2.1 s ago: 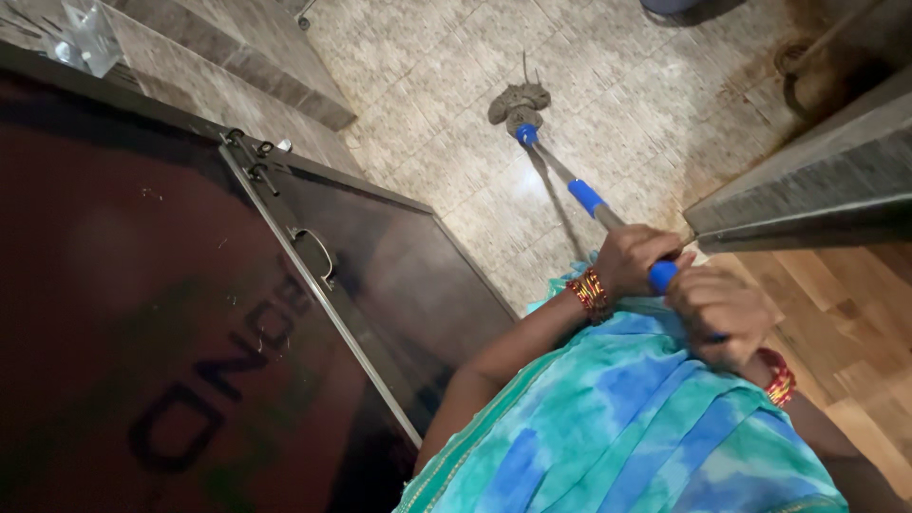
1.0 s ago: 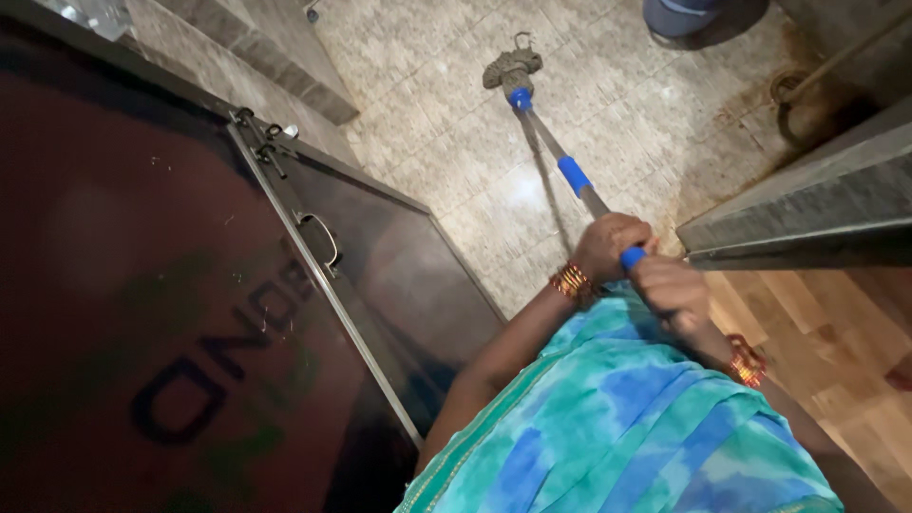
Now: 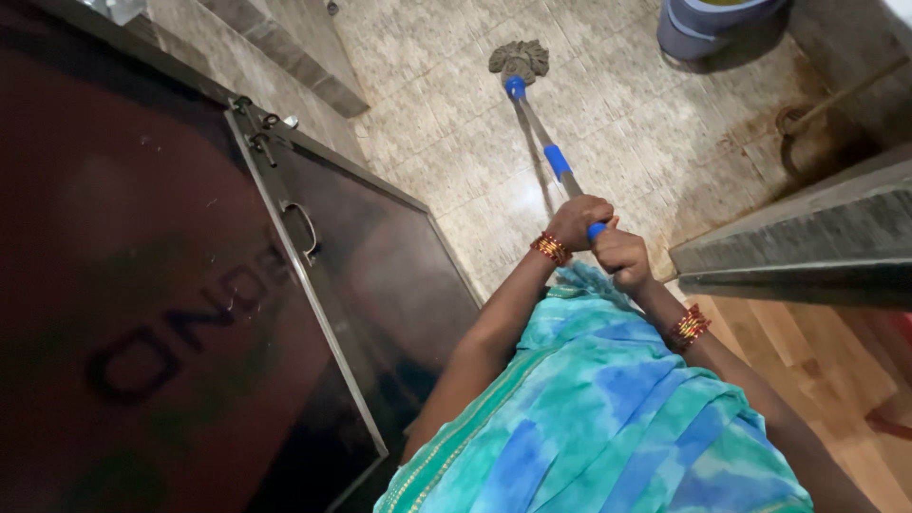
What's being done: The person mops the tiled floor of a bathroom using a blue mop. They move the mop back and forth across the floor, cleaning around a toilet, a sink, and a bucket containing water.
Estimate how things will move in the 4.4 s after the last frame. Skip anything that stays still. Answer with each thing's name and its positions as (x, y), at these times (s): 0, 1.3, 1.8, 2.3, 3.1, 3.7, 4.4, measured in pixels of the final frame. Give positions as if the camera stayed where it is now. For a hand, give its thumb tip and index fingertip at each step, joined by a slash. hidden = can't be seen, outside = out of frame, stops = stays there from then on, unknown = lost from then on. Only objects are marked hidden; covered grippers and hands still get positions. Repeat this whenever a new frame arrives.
blue-handled string mop: (557, 161) (509, 145) (548, 170) (543, 189) (522, 142) (538, 180) (529, 149)
left hand: (619, 221)/(604, 225) (578, 197)/(564, 203) (644, 237)/(636, 238) (628, 258)/(623, 250) (606, 192)/(594, 201) (624, 242)/(610, 242) (595, 207)/(581, 213)
right hand: (616, 270)/(616, 269) (567, 240)/(580, 242) (677, 304)/(662, 297) (654, 318)/(651, 307) (626, 245)/(617, 248) (638, 308)/(636, 297) (585, 258)/(593, 255)

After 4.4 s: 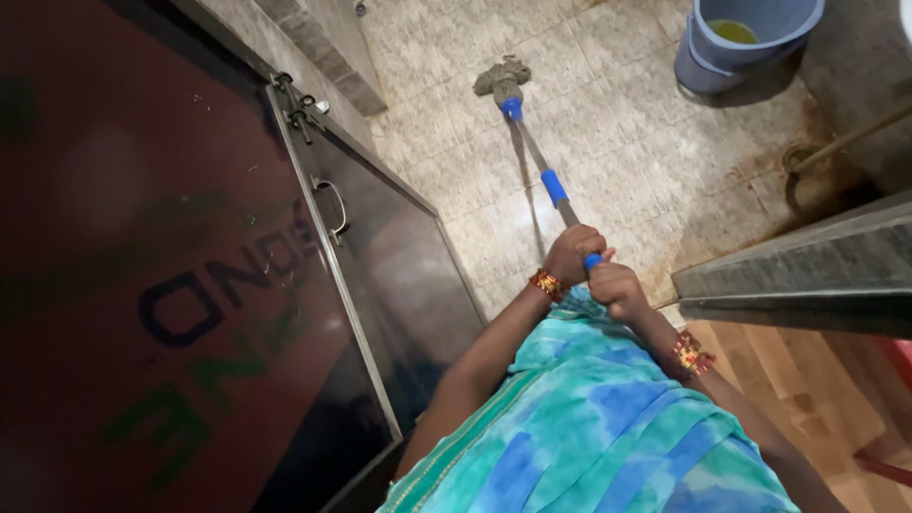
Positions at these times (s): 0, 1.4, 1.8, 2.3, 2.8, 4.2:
blue-handled string mop: (553, 187) (563, 190) (564, 228) (544, 226) (542, 200) (568, 175)
left hand: (612, 252)/(597, 255) (620, 248)/(603, 252) (651, 298)/(628, 302) (606, 295)/(587, 299) (592, 266)/(575, 267) (611, 241)/(595, 241)
right hand: (599, 303)/(606, 300) (595, 297)/(610, 295) (663, 386)/(653, 369) (598, 379)/(595, 358) (564, 314)/(577, 312) (580, 292)/(592, 284)

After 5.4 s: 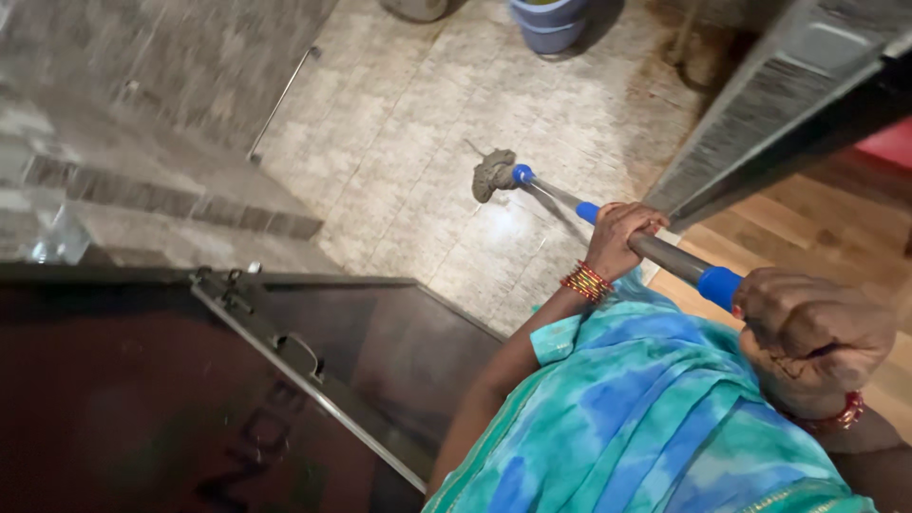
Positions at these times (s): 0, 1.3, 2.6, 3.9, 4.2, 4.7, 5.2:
blue-handled string mop: (587, 212) (599, 60) (515, 47) outside outside outside outside
left hand: (659, 228)/(663, 226) (609, 142)/(606, 138) (513, 140)/(516, 139) (496, 69)/(503, 53) (458, 76)/(461, 52) (440, 38)/(432, 22) (477, 34)/(475, 25)
right hand: (835, 358)/(799, 356) (582, 156)/(576, 191) (354, 77)/(382, 115) outside/(366, 9) outside outside (366, 9)/(382, 9)

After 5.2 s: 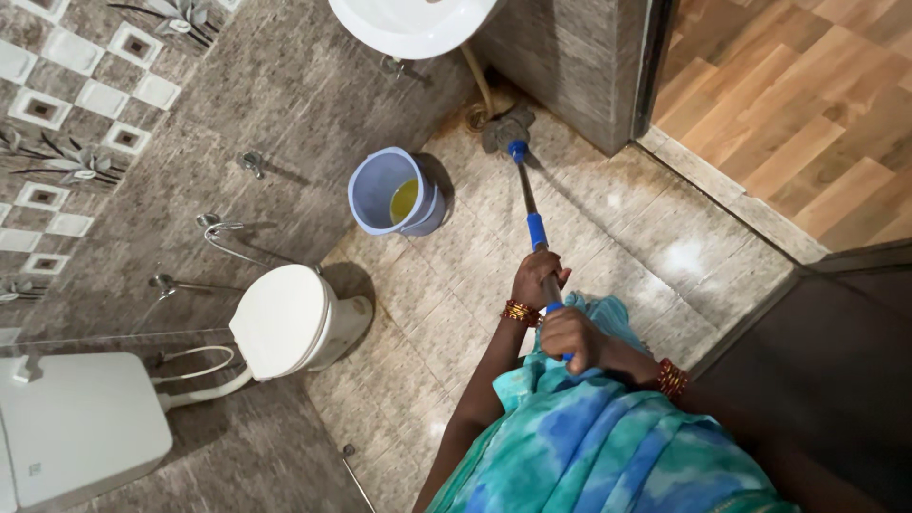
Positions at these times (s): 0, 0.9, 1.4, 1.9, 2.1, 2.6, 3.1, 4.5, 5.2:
blue-handled string mop: (536, 229) (549, 240) (552, 228) (599, 284) (593, 287) (572, 242) (594, 252) (601, 265) (569, 248)
left hand: (570, 271)/(559, 272) (586, 284)/(569, 294) (599, 272)/(583, 269) (684, 339)/(655, 337) (671, 338)/(639, 336) (609, 280)/(595, 286) (669, 291)/(646, 298) (670, 311)/(649, 322) (609, 285)/(594, 293)
right hand: (564, 367)/(568, 350) (584, 401)/(586, 380) (594, 359)/(599, 345) (731, 461)/(694, 445) (723, 471)/(683, 451) (601, 382)/(604, 361) (691, 401)/(694, 399) (744, 448)/(701, 442) (609, 386)/(608, 377)

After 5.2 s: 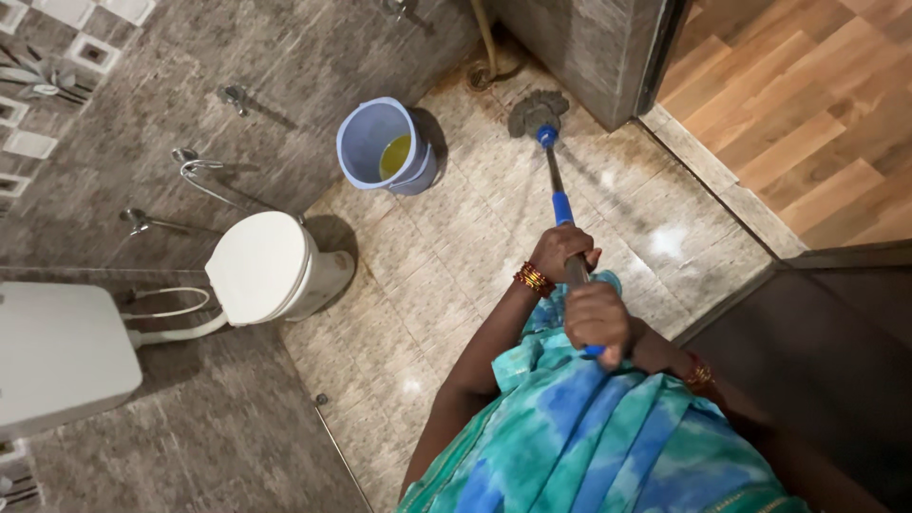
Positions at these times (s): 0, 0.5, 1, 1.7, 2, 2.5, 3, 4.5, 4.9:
blue-handled string mop: (563, 209) (573, 211) (586, 234) (555, 210) (557, 209) (570, 215) (587, 249) (594, 228) (585, 244)
left hand: (598, 252)/(581, 259) (618, 257)/(597, 269) (635, 281)/(613, 290) (585, 250)/(570, 261) (589, 248)/(573, 259) (619, 254)/(605, 265) (660, 291)/(638, 301) (673, 271)/(649, 281) (653, 289)/(633, 293)
right hand: (589, 352)/(588, 344) (646, 393)/(613, 375) (654, 405)/(633, 395) (563, 348)/(571, 342) (572, 346)/(576, 340) (657, 370)/(628, 364) (724, 440)/(684, 416) (743, 431)/(699, 403) (692, 433)/(669, 417)

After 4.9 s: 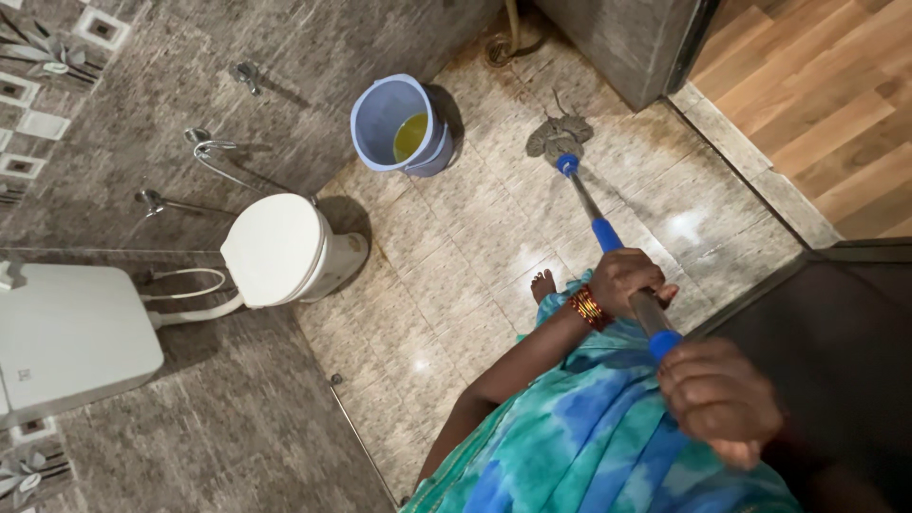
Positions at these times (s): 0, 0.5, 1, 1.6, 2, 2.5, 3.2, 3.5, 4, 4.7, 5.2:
blue-handled string mop: (607, 237) (570, 191) (605, 211) (585, 217) (559, 197) (603, 223) (561, 187) (553, 186) (603, 214) (571, 187) (591, 186)
left hand: (675, 284)/(653, 288) (609, 226)/(598, 233) (685, 249)/(663, 257) (639, 254)/(623, 260) (601, 228)/(590, 236) (674, 262)/(649, 273) (599, 221)/(586, 229) (592, 219)/(582, 224) (669, 247)/(648, 254) (607, 224)/(594, 231) (649, 227)/(633, 233)
right hand: (717, 437)/(691, 417) (595, 322)/(604, 318) (711, 382)/(724, 378) (666, 378)/(651, 364) (584, 332)/(601, 324) (710, 406)/(687, 391) (587, 329)/(592, 317) (571, 320)/(586, 308) (681, 362)/(683, 356) (586, 322)/(599, 317) (667, 346)/(667, 343)

